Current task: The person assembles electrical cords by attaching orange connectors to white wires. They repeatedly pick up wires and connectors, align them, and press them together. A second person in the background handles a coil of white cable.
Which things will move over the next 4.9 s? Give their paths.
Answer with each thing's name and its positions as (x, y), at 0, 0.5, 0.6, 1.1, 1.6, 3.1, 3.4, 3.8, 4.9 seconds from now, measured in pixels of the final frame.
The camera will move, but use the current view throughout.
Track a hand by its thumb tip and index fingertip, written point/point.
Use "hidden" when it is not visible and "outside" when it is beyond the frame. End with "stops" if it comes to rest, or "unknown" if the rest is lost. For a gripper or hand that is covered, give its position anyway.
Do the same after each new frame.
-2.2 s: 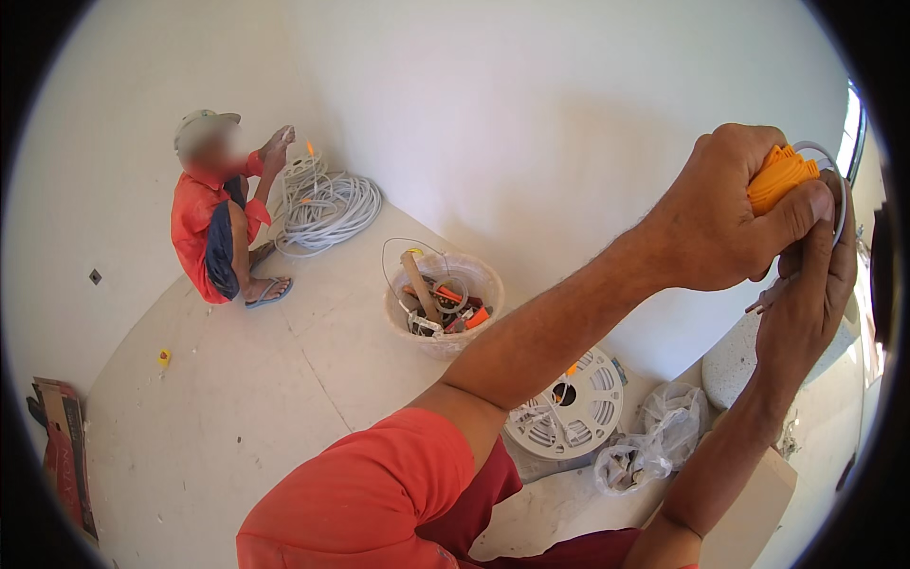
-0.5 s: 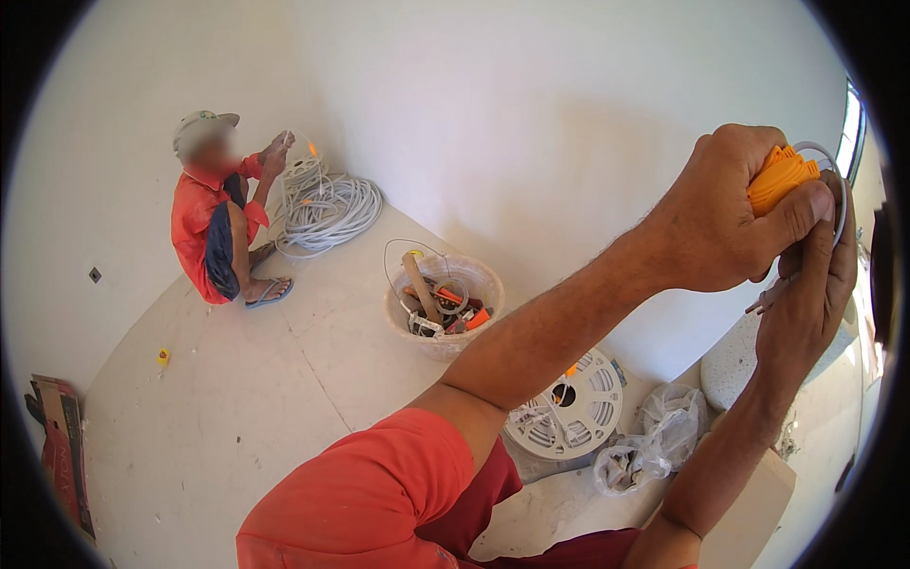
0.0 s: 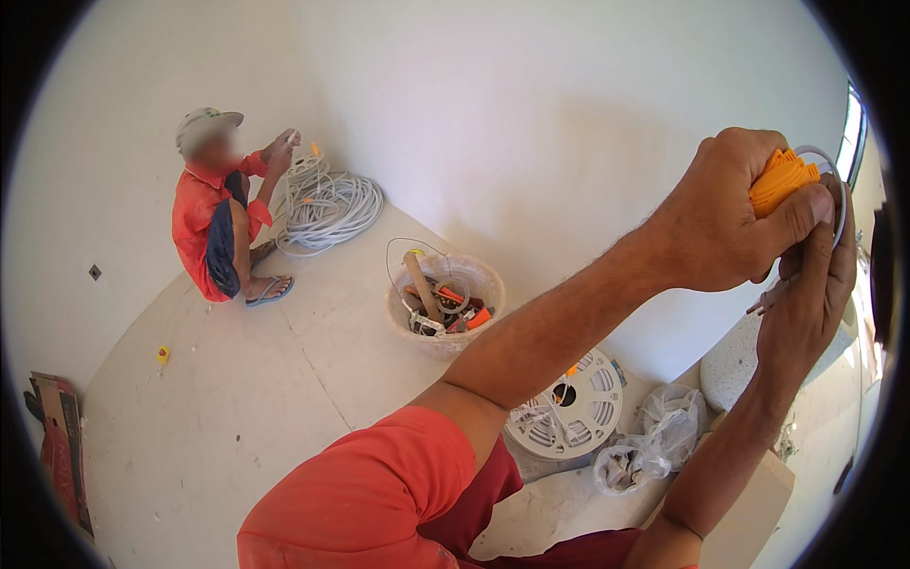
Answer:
white power cord with orange connector: (788, 185) (790, 186) (792, 188) (799, 231) (796, 244) (788, 239) (787, 221) stops
white power cord with orange connector: (775, 174) (778, 175) (779, 177) (789, 225) (784, 241) (776, 232) (775, 222) (772, 208) (775, 208)
left hand: (822, 199)/(790, 220) (824, 202)/(792, 221) (826, 203)/(794, 222) (837, 262)/(799, 269) (831, 282)/(788, 289) (820, 264)/(784, 275) unknown
right hand: (824, 218)/(815, 175) (832, 215)/(823, 170) (835, 219)/(826, 173) (839, 265)/(834, 211) (834, 278)/(829, 221) (830, 268)/(826, 216) (829, 257)/(824, 208) (828, 249)/(824, 201) (828, 247)/(823, 199)

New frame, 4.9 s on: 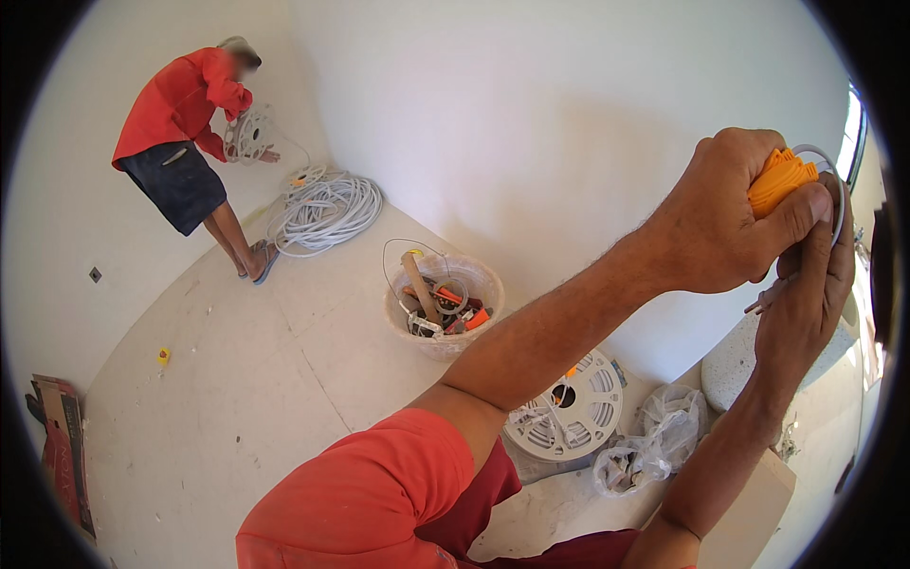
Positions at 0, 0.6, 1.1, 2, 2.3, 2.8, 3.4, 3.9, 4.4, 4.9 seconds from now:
white power cord with orange connector: (786, 185) (785, 184) (784, 181) (784, 176) (783, 176) (783, 177) (781, 177) (747, 174) (735, 154) (608, 64)
white power cord with orange connector: (773, 174) (772, 173) (771, 169) (771, 164) (769, 164) (769, 164) (768, 165) (736, 156) (729, 136) (599, 54)
left hand: (819, 202)/(780, 221) (820, 199)/(786, 217) (817, 193)/(785, 212) (816, 184)/(783, 204) (815, 186)/(782, 206) unknown
right hand: (829, 215)/(821, 172) (829, 216)/(819, 171) (829, 208)/(819, 166) (826, 202)/(817, 164) (826, 202)/(816, 162) (827, 204)/(818, 164) (826, 203)/(815, 162) (809, 173)/(761, 173) (752, 175)/(741, 175) (648, 273)/(664, 224)

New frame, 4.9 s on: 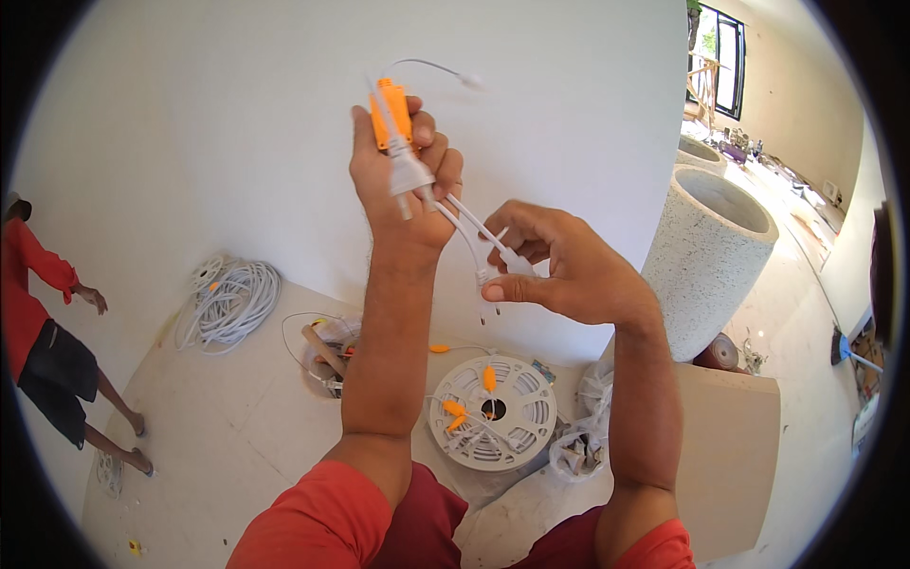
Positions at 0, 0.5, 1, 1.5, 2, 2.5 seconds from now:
white power cord with orange connector: (392, 117) (344, 121) (434, 135) (465, 160) (498, 252) (495, 265)
white power cord with orange connector: (387, 108) (336, 116) (428, 131) (450, 142) (498, 240) (503, 284)
left hand: (357, 104)/(416, 100) (290, 123)/(374, 102) (462, 122)/(465, 125) (459, 141)/(491, 138) (492, 230)/(505, 259) (493, 257)/(498, 273)
right hand: (484, 290)/(494, 238) (512, 203)/(520, 182) (525, 218)/(502, 179) (523, 230)/(496, 196) (538, 188)/(542, 166) (536, 186)/(549, 177)

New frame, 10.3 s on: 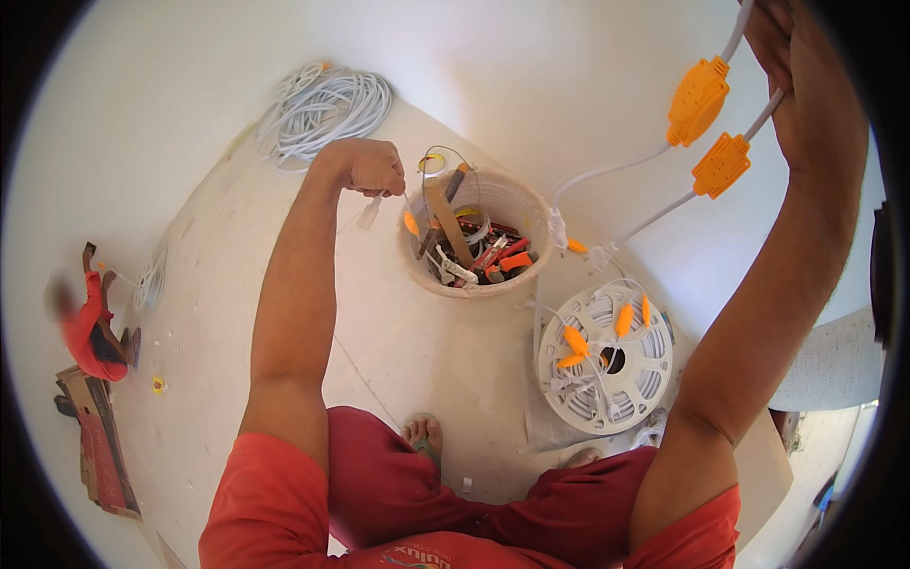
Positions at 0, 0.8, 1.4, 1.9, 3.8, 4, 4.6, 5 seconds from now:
white power cord with orange connector: hidden hidden (717, 161) (651, 192) (685, 197) stops
white power cord with orange connector: hidden hidden (681, 98) (587, 167) (667, 175) (665, 175) stops
white power cord with orange connector: (411, 222) (398, 175) (412, 27) (508, 53) (695, 50) (695, 47) (693, 34) (697, 30)
left hand: (391, 195)/(381, 198) (376, 117)/(355, 119) outside/(350, 1) outside outside/(607, 48) outside/(603, 45) outside/(598, 37) outside/(601, 33)

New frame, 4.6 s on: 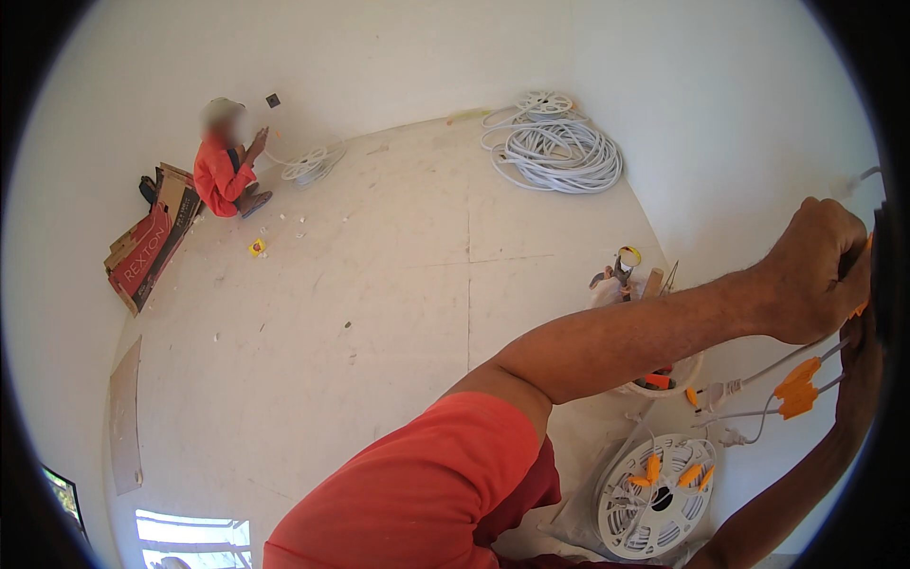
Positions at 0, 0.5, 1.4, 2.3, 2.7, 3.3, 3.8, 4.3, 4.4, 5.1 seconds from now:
white power cord with orange connector: (798, 398) (798, 399) (799, 401) (798, 401) (798, 401) (799, 401) (818, 387) (813, 395) (815, 395) (830, 393)
white power cord with orange connector: (799, 376) (798, 376) (798, 377) (797, 377) (797, 377) (798, 376) (810, 354) (802, 360) (804, 360) (824, 363)
white power cord with orange connector: (863, 304) (866, 304) (867, 304) (866, 304) (866, 305) (867, 304) (845, 252) (833, 262) (834, 263) (860, 274)
left hand: (869, 259)/(833, 296) (869, 257)/(835, 294) (862, 260)/(834, 295) (866, 264)/(835, 298) (862, 263)/(833, 296) (863, 263)/(835, 292) (849, 263)/(835, 275) (844, 262)/(839, 252) (846, 252)/(838, 245) (793, 177)/(803, 202)

